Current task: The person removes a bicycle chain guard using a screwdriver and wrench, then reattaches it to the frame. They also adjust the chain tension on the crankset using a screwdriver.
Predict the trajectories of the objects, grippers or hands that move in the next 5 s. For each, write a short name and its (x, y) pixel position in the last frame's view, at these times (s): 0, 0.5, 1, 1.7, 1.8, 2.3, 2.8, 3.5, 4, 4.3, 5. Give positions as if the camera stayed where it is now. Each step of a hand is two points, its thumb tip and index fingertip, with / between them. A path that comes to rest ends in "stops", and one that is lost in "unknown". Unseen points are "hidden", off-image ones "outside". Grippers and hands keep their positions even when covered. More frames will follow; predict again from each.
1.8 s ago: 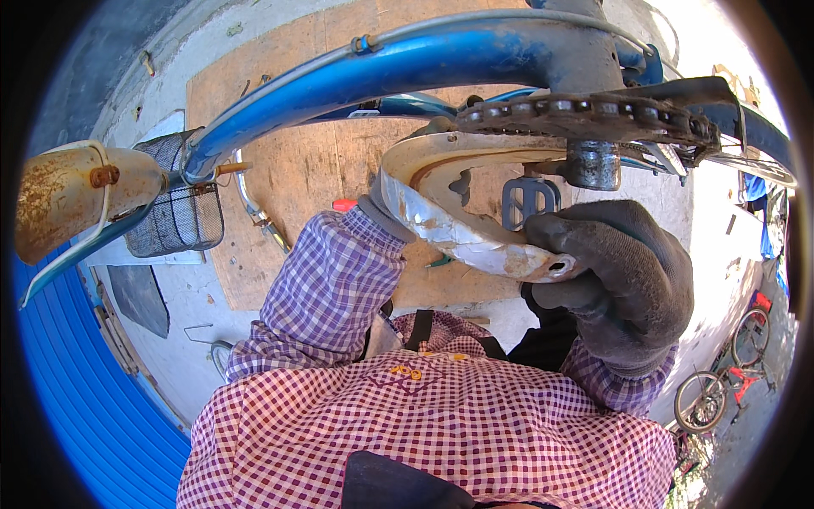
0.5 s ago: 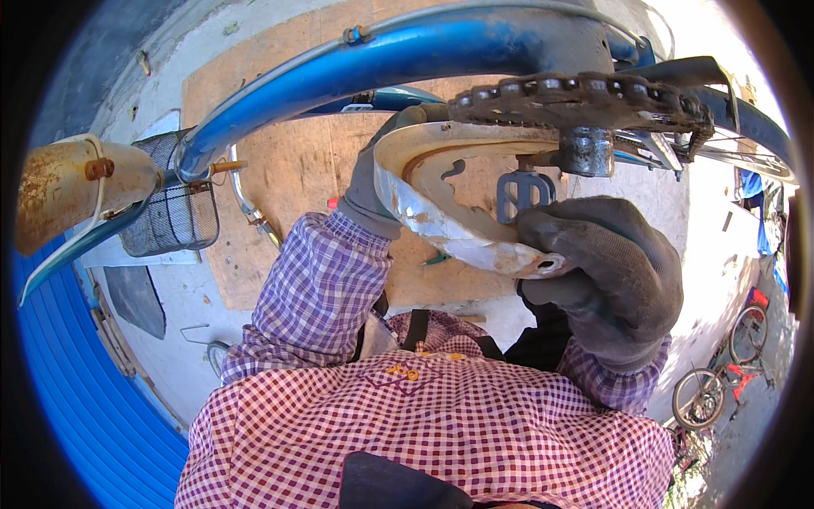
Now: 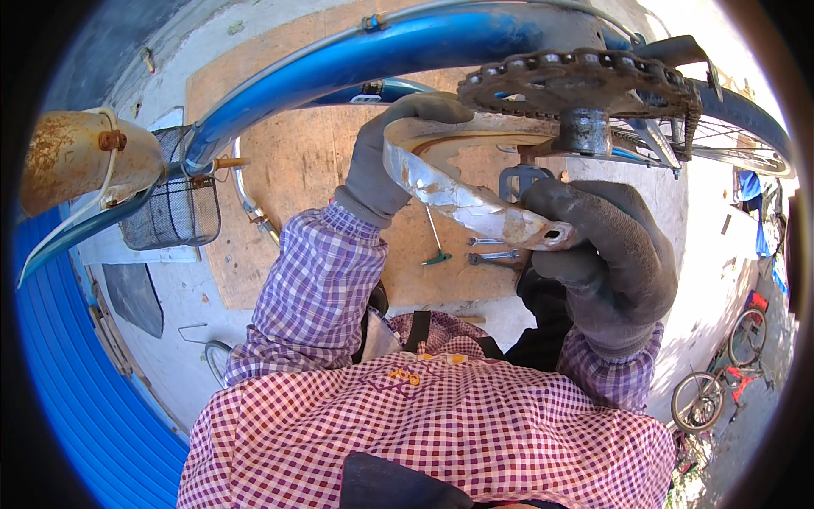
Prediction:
rusty silver chain guard: (458, 201) (481, 175) (482, 129) (486, 96) (488, 108) (502, 123) (478, 125) (422, 170) (408, 174) (415, 199) (464, 166)
right hand: (535, 275)/(555, 196) (559, 239)/(611, 148) (581, 204)/(564, 198) (498, 105)/(458, 110) (495, 99)/(458, 105) (502, 109)/(470, 114) (489, 131)/(454, 141) (456, 139)/(450, 153) (458, 154)/(460, 154) (457, 163)/(459, 165) (465, 170)/(466, 166)

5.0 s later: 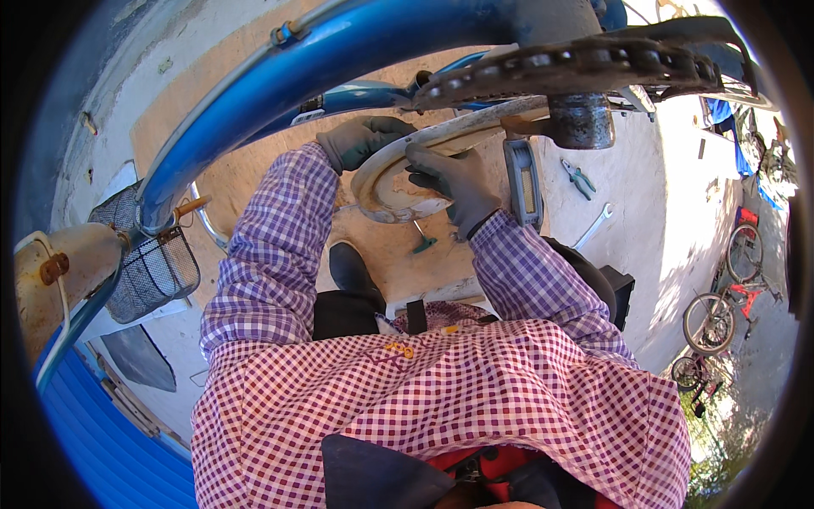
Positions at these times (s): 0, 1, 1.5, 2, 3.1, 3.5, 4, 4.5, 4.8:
left hand: (401, 143)/(413, 135) (408, 144)/(423, 131) (413, 144)/(430, 134) (409, 145)/(425, 131) (409, 145)/(414, 134) (405, 146)/(402, 135) (397, 149)/(397, 142) (395, 146)/(390, 142) (398, 147)/(386, 144)
right hand: (412, 151)/(414, 145) (422, 156)/(423, 149) (421, 148)/(420, 152) (427, 154)/(422, 152) (432, 152)/(423, 152) (417, 161)/(411, 154) (414, 164)/(409, 157) (418, 166)/(403, 155) (414, 177)/(407, 155)

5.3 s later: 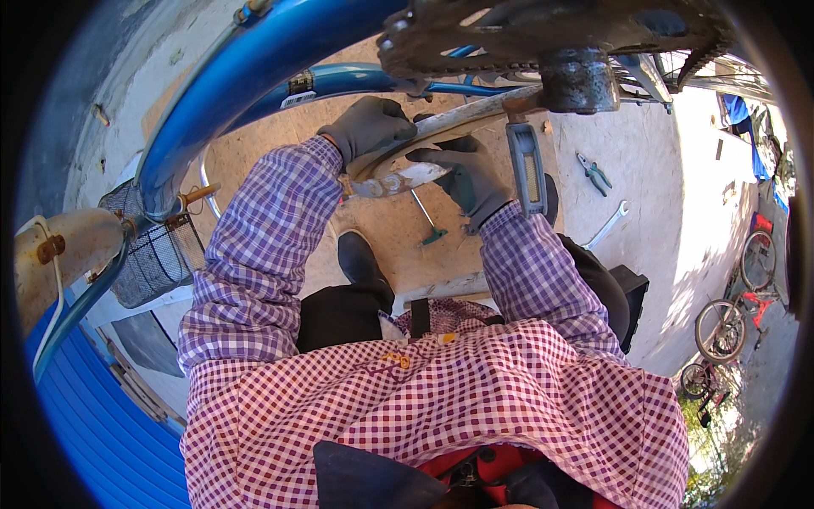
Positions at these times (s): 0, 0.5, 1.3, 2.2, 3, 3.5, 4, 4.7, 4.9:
rusty silver chain guard: (430, 129) (423, 134) (417, 135) (405, 133) (398, 123) stops
left hand: (413, 131)/(405, 130) (408, 137)/(401, 134) (400, 136)/(395, 135) (391, 131)/(382, 135) (382, 119)/(378, 127) stops
right hand: (429, 157)/(421, 140) (424, 153)/(421, 134) (431, 144)/(415, 133) (423, 115)/(409, 122) (426, 103)/(397, 117) (408, 96)/(391, 116) (415, 97)/(391, 105) (425, 102)/(387, 110) (419, 102)/(386, 112)

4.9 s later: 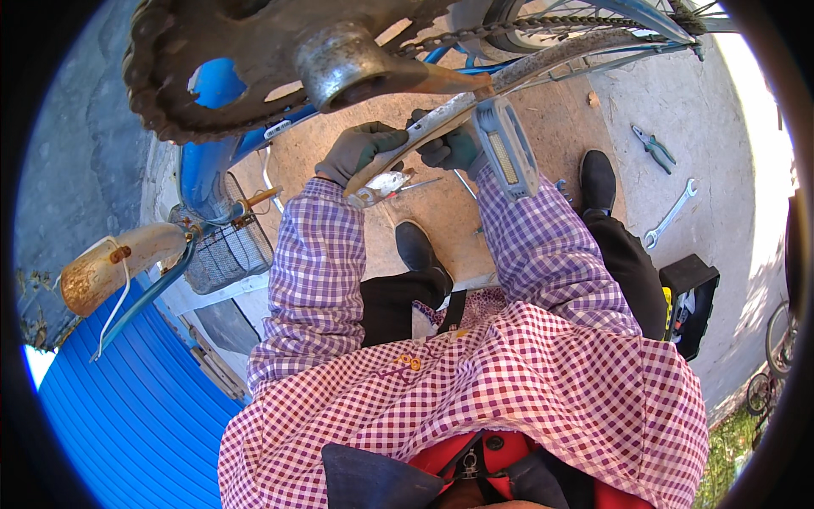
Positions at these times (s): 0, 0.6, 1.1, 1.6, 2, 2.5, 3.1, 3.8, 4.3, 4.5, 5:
rusty silver chain guard: (422, 130) (420, 133) (419, 136) (419, 139) (418, 138) (418, 140) (418, 140) (416, 141) (413, 143) (395, 151) (336, 161)
left hand: (404, 134)/(402, 140) (402, 133)/(402, 140) (402, 133)/(402, 142) (403, 137)/(402, 143) (402, 135)/(398, 142) (403, 138)/(400, 144) (403, 136)/(400, 144) (401, 137)/(400, 144) (398, 134)/(400, 142) (393, 130)/(398, 130) (409, 166)/(409, 160)
right hand: (443, 106)/(414, 120) (436, 107)/(419, 124) (425, 106)/(420, 132) (426, 106)/(418, 131) (428, 104)/(418, 126) (419, 114)/(414, 128) (439, 103)/(418, 119) (442, 101)/(418, 120) (435, 112)/(420, 127) (452, 113)/(424, 132) (470, 118)/(435, 137)

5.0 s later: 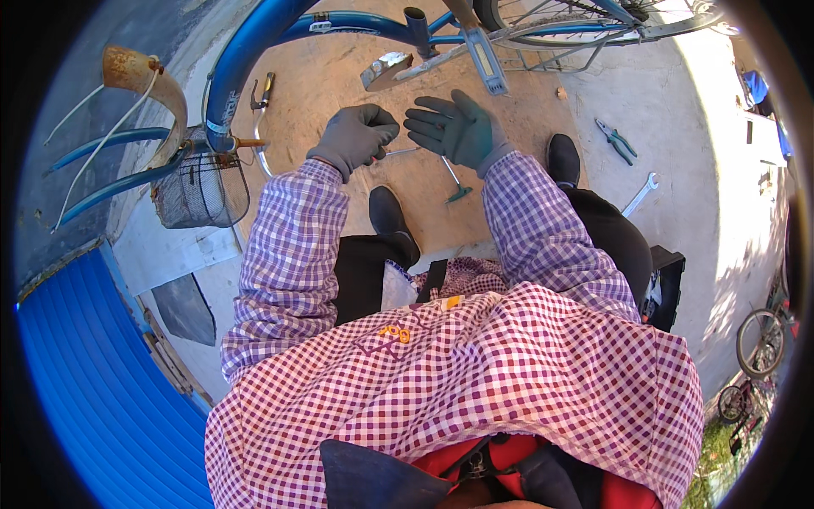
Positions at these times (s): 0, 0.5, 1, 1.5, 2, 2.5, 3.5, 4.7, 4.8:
left hand: (390, 127)/(389, 123) (430, 131)/(434, 109) (418, 100)/(417, 86) outside outside outside outside outside outside
right hand: (459, 85)/(418, 103) (459, 63)/(411, 93) (419, 48)/(381, 64) (393, 61)/(374, 61) (383, 64)/(361, 56) (388, 55)/(363, 49) outside outside outside

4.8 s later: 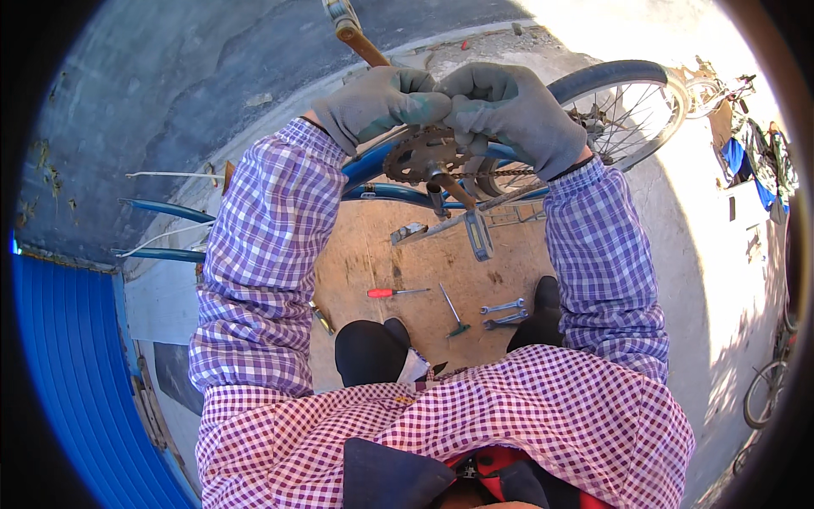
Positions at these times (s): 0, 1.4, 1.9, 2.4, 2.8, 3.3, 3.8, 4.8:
left hand: (444, 112)/(432, 111) (459, 90)/(458, 82) (446, 87)/(455, 83) (322, 154)/(337, 132) (368, 172)/(362, 150) (365, 171)/(361, 149) stops
right hand: (447, 111)/(441, 99) (469, 90)/(448, 90) (467, 90)/(448, 95) (473, 97)/(468, 94) (469, 105)/(466, 105) (467, 109)/(461, 104) (470, 105)/(467, 106) (469, 113)/(461, 102)

